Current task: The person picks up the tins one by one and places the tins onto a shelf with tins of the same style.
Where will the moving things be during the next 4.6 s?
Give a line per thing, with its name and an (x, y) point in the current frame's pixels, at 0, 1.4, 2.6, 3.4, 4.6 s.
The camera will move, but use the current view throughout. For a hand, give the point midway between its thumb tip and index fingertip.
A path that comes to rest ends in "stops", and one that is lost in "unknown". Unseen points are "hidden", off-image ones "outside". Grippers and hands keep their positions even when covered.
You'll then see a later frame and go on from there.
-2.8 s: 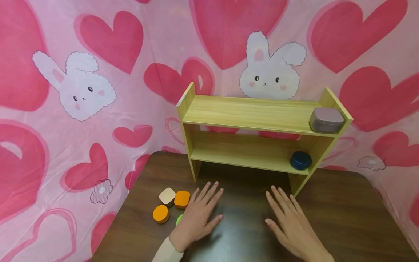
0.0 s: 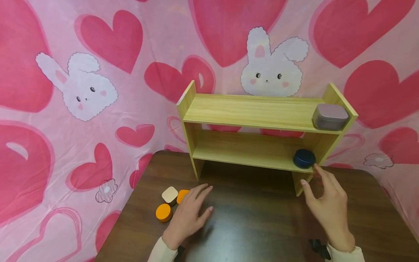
left hand: (212, 200) (195, 193) (189, 195) (186, 198) (190, 199)
right hand: (311, 175) (323, 165) (320, 162) (317, 167) (315, 167)

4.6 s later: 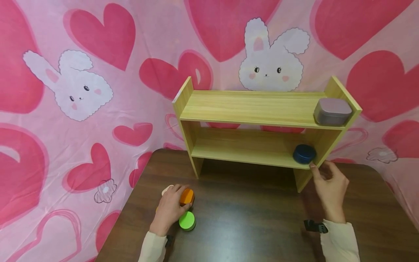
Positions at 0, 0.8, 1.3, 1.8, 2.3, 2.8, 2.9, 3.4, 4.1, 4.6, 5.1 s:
orange square tin: (187, 196) (188, 198) (189, 198) (190, 198) (191, 196) (195, 192) (195, 192) (198, 187) (205, 179) (212, 169) (222, 156)
left hand: (189, 198) (191, 201) (192, 201) (193, 201) (195, 199) (199, 194) (199, 194) (201, 189) (208, 181) (216, 170) (227, 155)

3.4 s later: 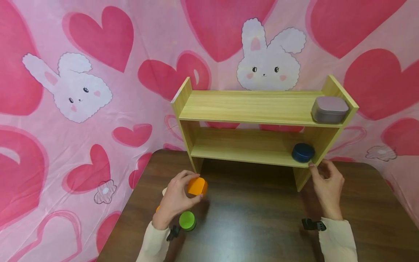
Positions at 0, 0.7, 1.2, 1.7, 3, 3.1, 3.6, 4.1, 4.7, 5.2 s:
orange square tin: (198, 187) (204, 178) (211, 169) (220, 155) (237, 122) (237, 118) (242, 107) (248, 106) (258, 106) (259, 106)
left hand: (201, 189) (207, 180) (215, 170) (225, 155) (243, 119) (243, 115) (251, 105) (258, 104) (269, 102) (269, 102)

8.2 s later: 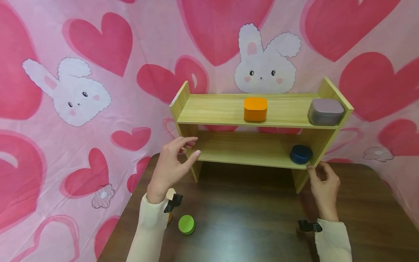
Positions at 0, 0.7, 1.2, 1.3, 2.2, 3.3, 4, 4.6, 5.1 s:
left hand: (198, 148) (187, 162) (172, 174) (169, 176) (165, 181) (172, 191) (170, 197) (171, 196) (173, 191)

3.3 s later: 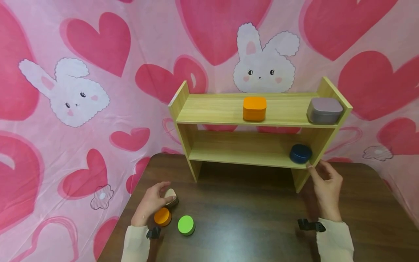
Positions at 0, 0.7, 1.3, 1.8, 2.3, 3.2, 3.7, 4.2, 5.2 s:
beige square tin: (170, 198) (171, 198) (171, 196) (172, 191) (176, 184) (185, 162) (189, 149) (190, 138) (189, 114)
left hand: (171, 192) (170, 198) (170, 197) (173, 192) (176, 185) (186, 161) (189, 149) (192, 138) (189, 112)

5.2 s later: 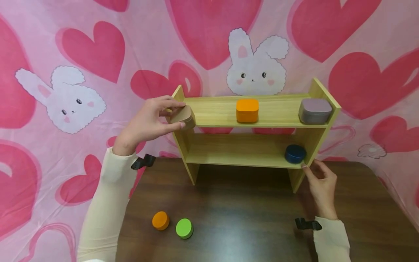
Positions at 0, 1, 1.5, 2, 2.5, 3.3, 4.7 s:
beige square tin: (183, 118) (190, 110) stops
left hand: (184, 116) (192, 107) (195, 109) (194, 109) (192, 108) (174, 118) (179, 186)

